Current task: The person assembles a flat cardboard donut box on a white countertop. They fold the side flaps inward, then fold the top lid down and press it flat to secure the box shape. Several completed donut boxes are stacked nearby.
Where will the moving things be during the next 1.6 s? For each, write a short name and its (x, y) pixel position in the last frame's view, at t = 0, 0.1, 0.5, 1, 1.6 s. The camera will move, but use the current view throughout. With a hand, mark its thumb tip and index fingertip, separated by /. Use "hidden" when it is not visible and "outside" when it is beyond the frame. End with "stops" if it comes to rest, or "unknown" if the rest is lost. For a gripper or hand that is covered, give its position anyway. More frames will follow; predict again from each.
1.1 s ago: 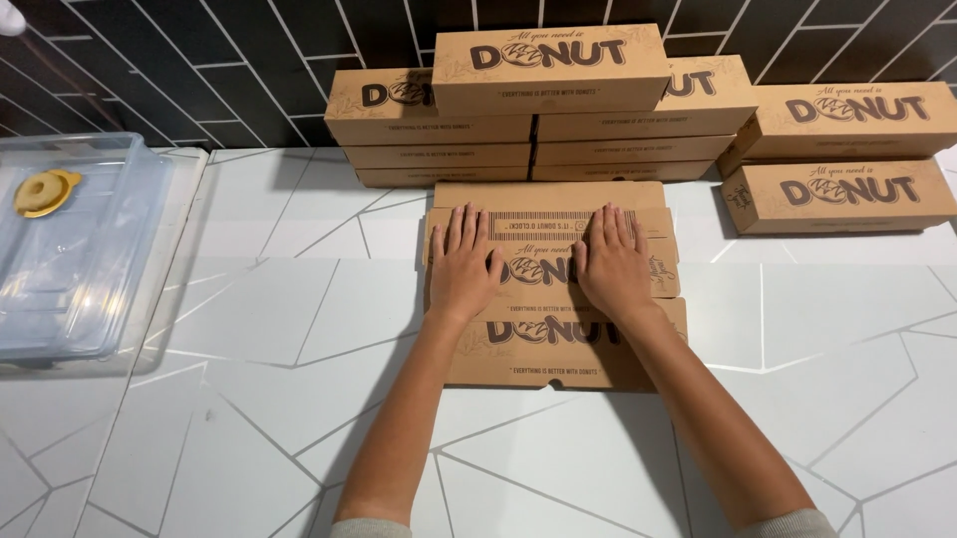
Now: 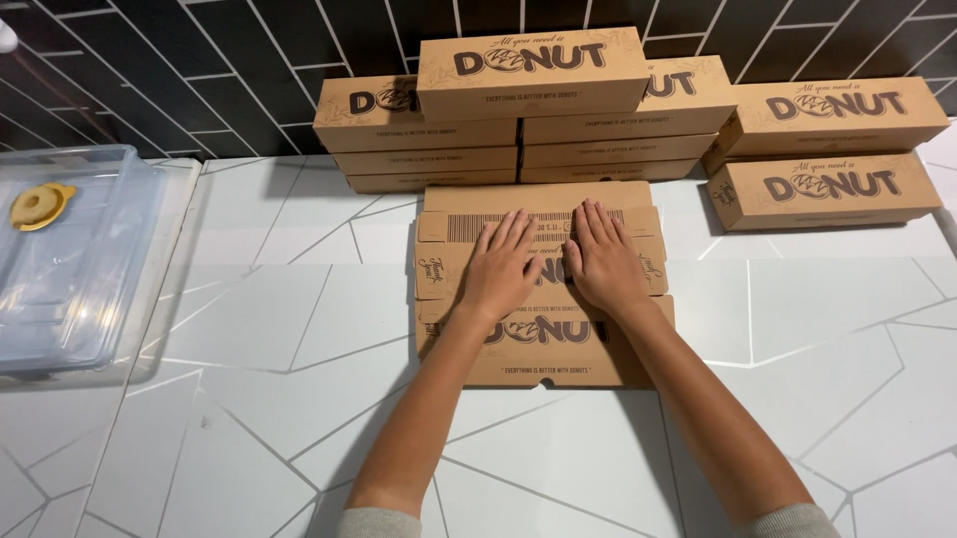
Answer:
left hand: (542, 259)/(536, 222) (524, 254)/(518, 218) (546, 257)/(539, 223) (556, 259)/(555, 225) (525, 258)/(516, 222)

